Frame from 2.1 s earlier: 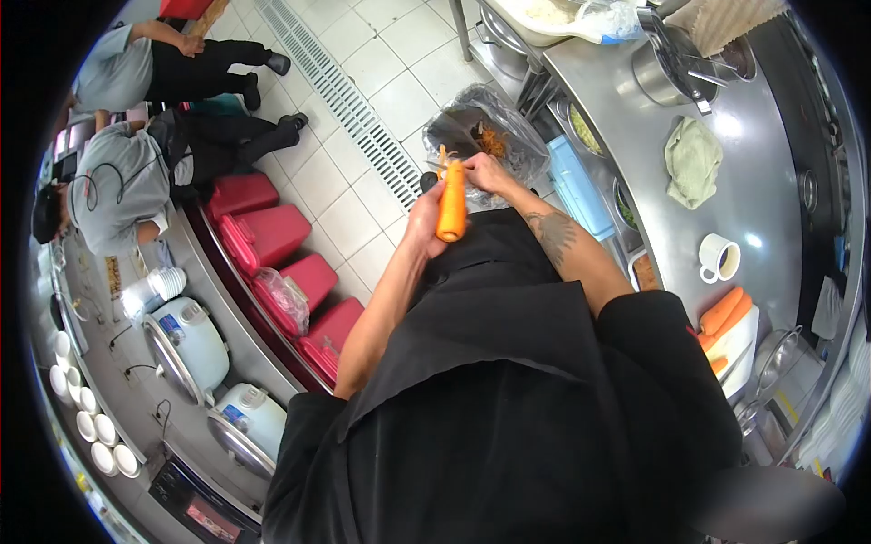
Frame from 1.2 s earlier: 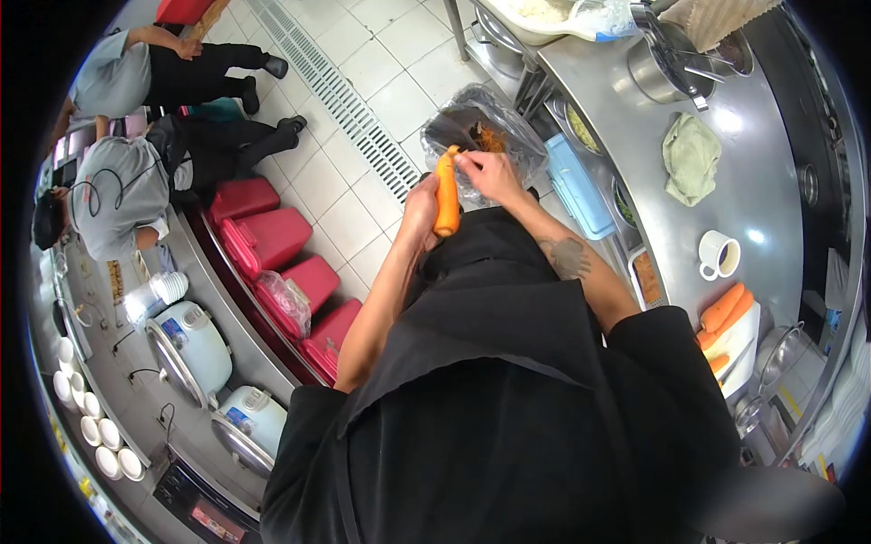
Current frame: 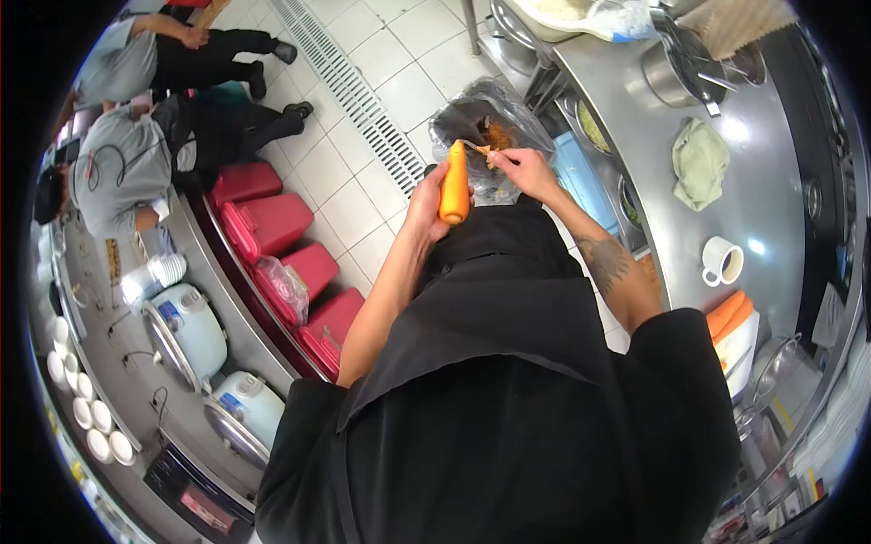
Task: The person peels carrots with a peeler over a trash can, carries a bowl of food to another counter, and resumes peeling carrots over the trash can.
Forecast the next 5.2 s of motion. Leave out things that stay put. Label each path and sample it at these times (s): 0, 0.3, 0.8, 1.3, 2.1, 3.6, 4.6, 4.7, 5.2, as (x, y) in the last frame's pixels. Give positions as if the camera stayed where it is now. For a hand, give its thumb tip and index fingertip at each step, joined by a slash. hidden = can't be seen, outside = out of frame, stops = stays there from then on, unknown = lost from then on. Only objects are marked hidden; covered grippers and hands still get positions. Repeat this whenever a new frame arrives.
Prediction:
slender orange carrot: (455, 185) (443, 160) (440, 166) (446, 168) (445, 174) (442, 166) (443, 163) (444, 161) (465, 187)
vegetable peeler: (486, 152) (469, 171) (462, 179) (463, 182) (472, 153) (463, 183) (467, 175) (468, 177) (478, 150)
left hand: (442, 159)/(463, 169) (425, 144)/(442, 141) (420, 147)/(440, 145) (425, 149)/(447, 148) (431, 153)/(453, 156) (421, 150)/(442, 148) (427, 147)/(445, 145) (427, 144)/(446, 143) (451, 163)/(472, 171)
right hand: (493, 155)/(497, 156) (478, 176)/(482, 168) (471, 185)/(478, 176) (469, 181)/(472, 178) (479, 155)/(485, 162) (472, 185)/(476, 178) (474, 179)/(478, 173) (476, 181)/(481, 176) (474, 151)/(482, 160)

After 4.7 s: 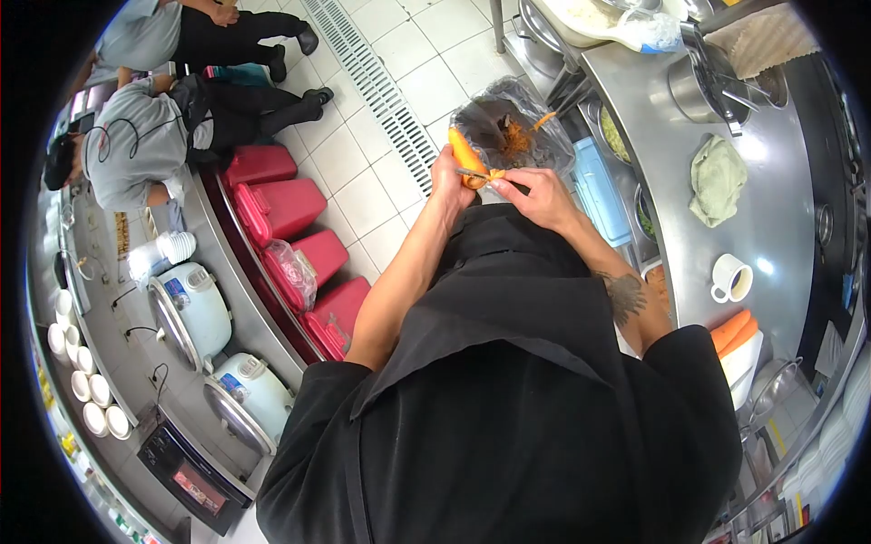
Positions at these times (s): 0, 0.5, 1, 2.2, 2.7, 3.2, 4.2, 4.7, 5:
slender orange carrot: (465, 158) (485, 185) (466, 161) (464, 164) (460, 160) (477, 185) (480, 182) (466, 166) (471, 156)
vegetable peeler: (490, 177) (500, 150) (489, 172) (488, 174) (484, 174) (495, 155) (496, 163) (495, 167) (497, 177)
left hand: (449, 140)/(468, 140) (473, 161)/(493, 170) (448, 141)/(468, 144) (446, 144)/(466, 143) (444, 139)/(464, 143) (464, 161)/(484, 170) (463, 156)/(486, 163) (451, 142)/(471, 146) (452, 136)/(473, 139)
right hand: (498, 181)/(503, 176) (497, 150)/(504, 160) (496, 175)/(500, 172) (495, 180)/(499, 174) (487, 176)/(491, 178) (490, 148)/(496, 166) (495, 160)/(500, 172) (500, 168)/(504, 168) (504, 179)/(508, 176)

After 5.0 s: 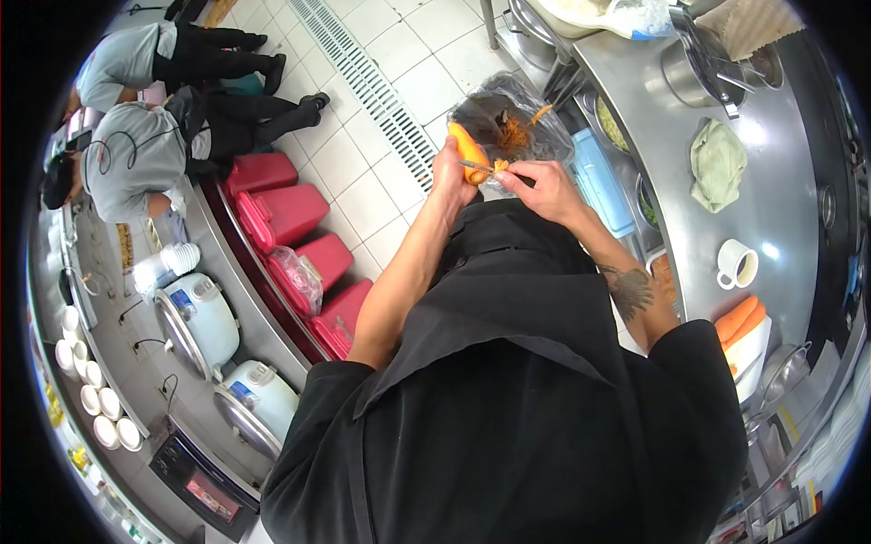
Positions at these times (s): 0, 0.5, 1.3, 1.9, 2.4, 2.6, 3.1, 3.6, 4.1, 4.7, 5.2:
slender orange carrot: (468, 152) (479, 186) (468, 156) (478, 174) (465, 166) (465, 155) (480, 183) (409, 205) (413, 267) (403, 277) (386, 278)
vegetable peeler: (494, 171) (489, 161) (492, 166) (497, 159) (491, 153) (490, 169) (496, 152) (518, 155) (518, 166) (459, 157) (489, 141)
left hand: (448, 133)/(469, 135) (464, 161)/(486, 168) (447, 138)/(467, 141) (462, 154)/(482, 159) (446, 146)/(467, 148) (445, 138)/(466, 139) (464, 160)/(487, 168) (392, 185)/(416, 191) (417, 252)/(418, 255) (412, 272)/(408, 272) (394, 275)/(392, 275)
right hand: (502, 173)/(506, 170) (486, 156)/(496, 169) (498, 167)/(505, 167) (494, 158)/(502, 168) (493, 153)/(499, 157) (494, 171)/(497, 167) (491, 151)/(500, 163) (509, 143)/(502, 155) (513, 171)/(517, 172) (467, 162)/(470, 151) (492, 149)/(497, 141)

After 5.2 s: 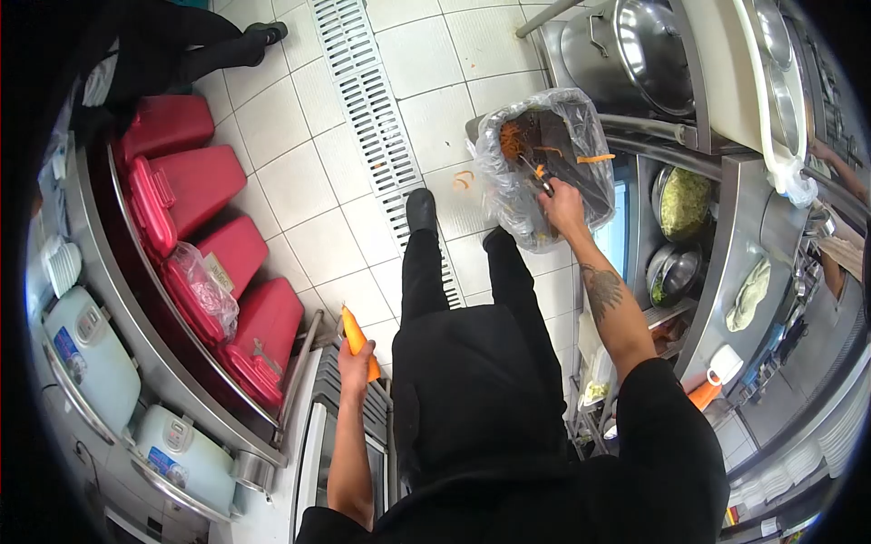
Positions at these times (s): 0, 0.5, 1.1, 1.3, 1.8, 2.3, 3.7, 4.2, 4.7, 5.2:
slender orange carrot: (358, 343) (356, 343) (393, 324) (410, 328) (429, 301) (424, 249) (384, 216) (400, 243) (589, 378) (687, 435)
vegetable peeler: (539, 177) (577, 157) (601, 172) (615, 186) (589, 221) (435, 252) (398, 220) (420, 265) (592, 385) (661, 461)
long carrot peel strip: (595, 159) (600, 156) (580, 161) (546, 151) (546, 151) (546, 151) (546, 151) (546, 151) hidden hidden
carrot peel scraps: (463, 178) (463, 178) (463, 178) (463, 178) (463, 178) (463, 178) (427, 169) (520, 170) hidden hidden
left hand: (372, 341)/(365, 337) (369, 342)/(361, 334) (410, 324)/(399, 322) (427, 329)/(415, 326) (445, 303)/(436, 300) (426, 253)/(431, 240) (393, 211)/(391, 206) (414, 246)/(412, 234) (602, 400)/(612, 376) (687, 449)/(687, 441)
right hand: (541, 191)/(548, 181) (585, 177)/(587, 162) (602, 177)/(608, 167) (615, 192)/(620, 179) (583, 224)/(588, 228) (435, 258)/(433, 231) (430, 176)/(435, 174) (512, 177)/(517, 175) (588, 398)/(587, 380) (659, 463)/(661, 457)

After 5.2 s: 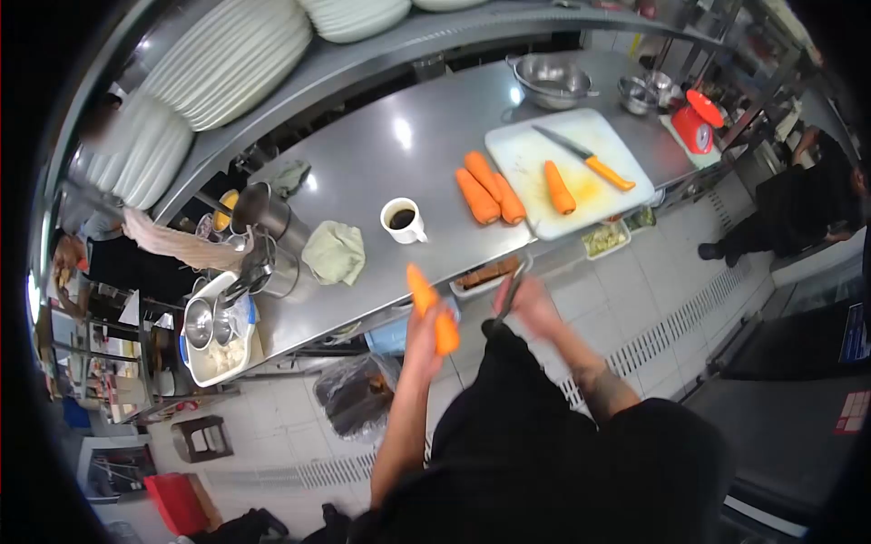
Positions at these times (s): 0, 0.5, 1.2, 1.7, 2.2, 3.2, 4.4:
slender orange carrot: (431, 307) (542, 176) stops
vegetable peeler: (512, 290) (575, 178) (551, 155) (385, 342) (315, 467) (326, 448) (317, 455)
thick orange carrot: (476, 196) (476, 196) (477, 206) (346, 375) (326, 450) (341, 448) (335, 448)
left hand: (443, 302)/(444, 296) (545, 173)/(528, 176) (482, 198)/(480, 206) (322, 380)/(341, 362) (306, 458)/(313, 445) (325, 450)/(328, 442) (318, 456)/(322, 443)
right hand: (511, 296)/(504, 295) (572, 187)/(583, 198) (545, 165)/(549, 168) (384, 343)/(382, 345) (317, 466)/(315, 456) (320, 448)/(328, 443) (315, 454)/(318, 446)

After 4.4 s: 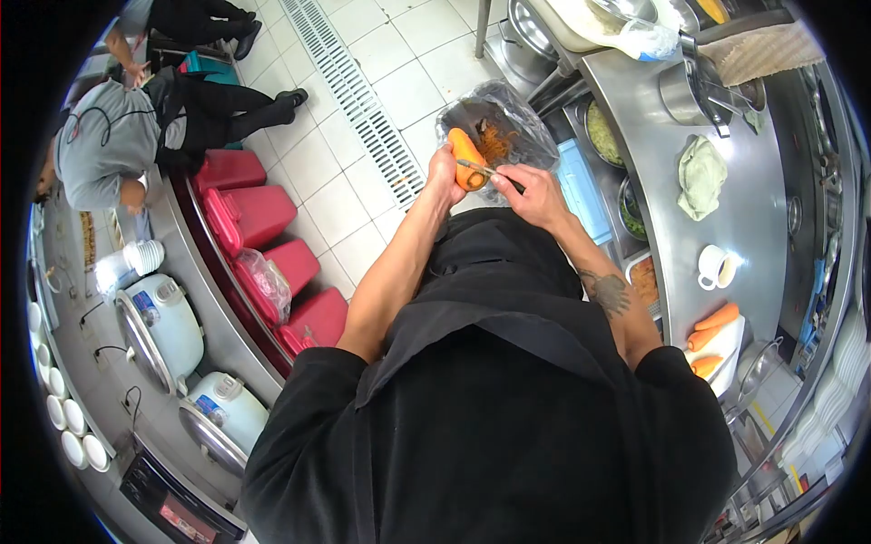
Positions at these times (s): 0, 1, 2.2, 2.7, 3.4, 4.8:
vegetable peeler: (489, 173) (482, 173) (487, 164) (488, 166) (484, 165) (546, 111)
thick orange carrot: (467, 159) (459, 158) (462, 156) (466, 157) (459, 160) (461, 189)
left hand: (449, 139)/(470, 141) (442, 139)/(463, 141) (444, 135)/(466, 140) (448, 134)/(468, 140) (446, 138)/(466, 144) (455, 173)/(469, 186)
right hand: (496, 177)/(500, 171) (489, 177)/(493, 169) (492, 168)/(498, 162) (496, 167)/(497, 166) (491, 164)/(494, 161) (540, 112)/(548, 117)

